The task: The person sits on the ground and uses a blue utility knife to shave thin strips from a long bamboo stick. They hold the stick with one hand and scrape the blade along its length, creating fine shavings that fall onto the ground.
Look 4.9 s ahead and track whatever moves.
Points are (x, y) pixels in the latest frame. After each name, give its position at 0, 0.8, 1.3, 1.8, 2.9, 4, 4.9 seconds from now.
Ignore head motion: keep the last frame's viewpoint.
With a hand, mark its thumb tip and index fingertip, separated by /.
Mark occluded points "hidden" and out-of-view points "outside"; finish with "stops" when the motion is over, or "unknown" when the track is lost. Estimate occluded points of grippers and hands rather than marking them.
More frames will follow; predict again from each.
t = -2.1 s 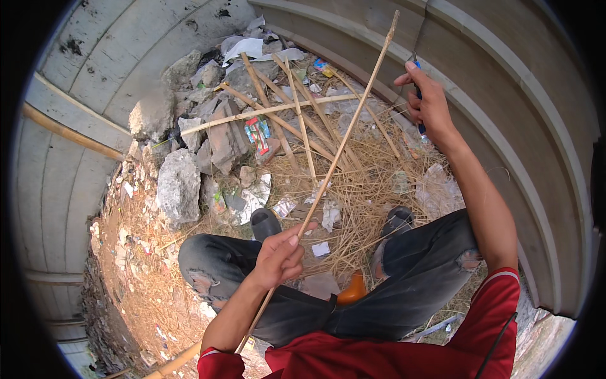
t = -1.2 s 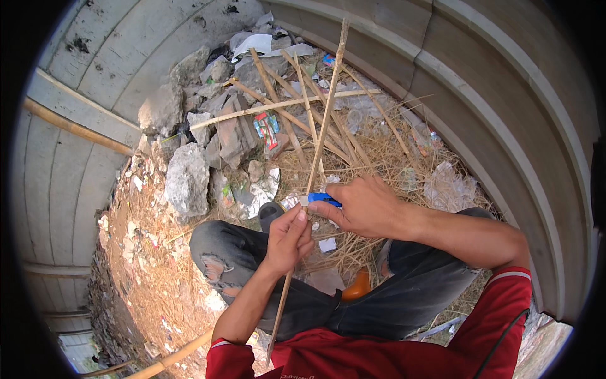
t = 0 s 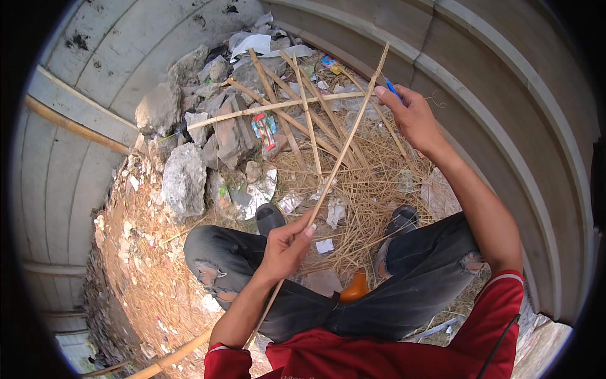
long bamboo stick: (332, 176) (326, 175) (343, 171) (309, 180) (328, 174) (322, 175) (350, 176)
blue utility knife: (393, 90) (374, 98) (439, 65) (334, 166) (375, 103) (397, 101) (421, 85)
left hand: (311, 231)/(316, 210) (305, 227)/(315, 209) (308, 237)/(317, 217) (305, 219)/(306, 197) (312, 226)/(316, 207) (303, 225)/(313, 210) (320, 236)/(327, 218)
right hand: (381, 89)/(388, 114) (363, 99)/(381, 114) (430, 58)/(436, 80) (330, 175)/(348, 169) (366, 104)/(381, 112) (382, 116)/(391, 104) (403, 69)/(400, 73)

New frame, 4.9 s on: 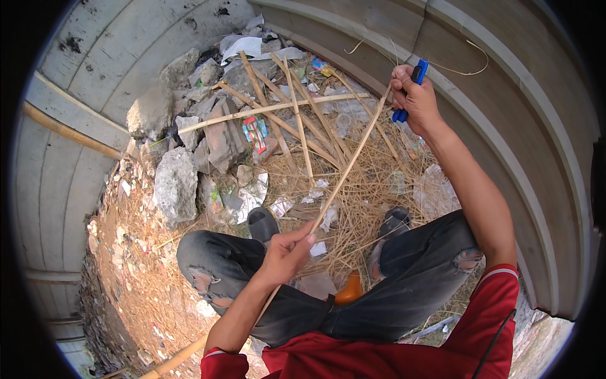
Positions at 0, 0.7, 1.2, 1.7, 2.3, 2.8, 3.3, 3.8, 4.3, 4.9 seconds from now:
long bamboo stick: (342, 180) (273, 179) (208, 179) (310, 179) (309, 157) (295, 148) (304, 148) (334, 124) (302, 120) (351, 116)
blue utility knife: (412, 88) (372, 114) (351, 144) (356, 141) (338, 131) (302, 234) (346, 125) (356, 130) (306, 234) (388, 75)
right hand: (395, 72)/(391, 76) (366, 132)/(378, 132) (323, 144)/(322, 150) (331, 124)/(330, 135) (313, 135)/(320, 146) (299, 242)/(309, 229) (334, 128)/(351, 140) (324, 135)/(336, 149) (304, 241)/(319, 226) (383, 76)/(392, 99)

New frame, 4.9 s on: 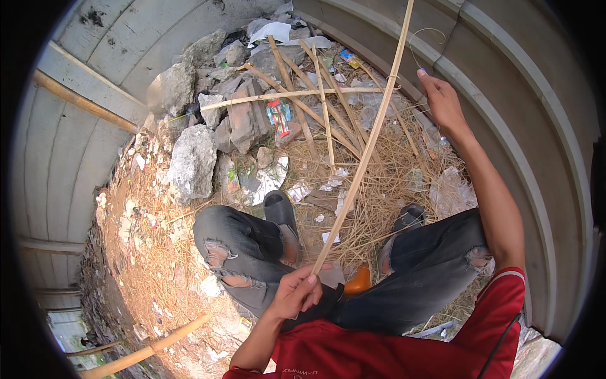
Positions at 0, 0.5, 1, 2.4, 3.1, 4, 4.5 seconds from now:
long bamboo stick: (383, 106) (357, 109) (332, 107) (327, 109) (330, 107) (369, 109) (333, 100)
blue utility knife: (421, 72) (356, 165) (333, 212) (339, 205) (329, 218) (386, 128) (346, 191)
left hand: (313, 273)/(329, 262) (325, 235)/(341, 224) (317, 227)/(326, 212) (305, 245)/(326, 234) (301, 245)/(321, 235) (327, 267)/(342, 251) (312, 224)/(323, 208)
right hand: (417, 72)/(423, 95) (335, 176)/(341, 180) (332, 220)/(347, 210) (332, 216)/(352, 209) (323, 222)/(343, 213) (360, 127)/(361, 141) (343, 200)/(356, 191)

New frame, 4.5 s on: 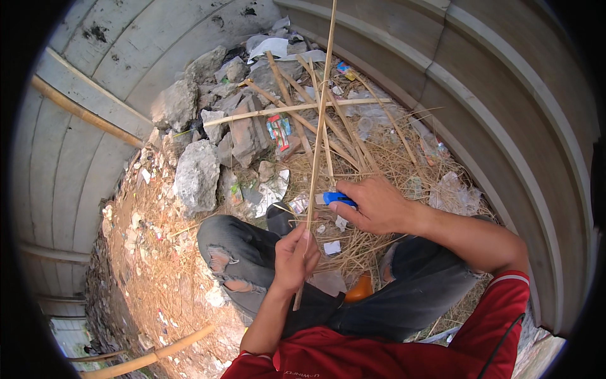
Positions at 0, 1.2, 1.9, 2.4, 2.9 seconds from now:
long bamboo stick: (322, 114) (334, 123) (357, 117) (321, 115) (412, 125)
blue utility knife: (338, 199) (351, 164) (384, 104) (329, 204) (433, 75)
left hand: (307, 232)/(318, 216) (313, 258)/(314, 243) (323, 267)/(327, 253) (316, 240)/(314, 229) (326, 300)/(323, 291)
right hand: (335, 208)/(348, 199) (345, 171)/(356, 166) (379, 108)/(389, 119) (329, 215)/(343, 200) (431, 73)/(436, 94)

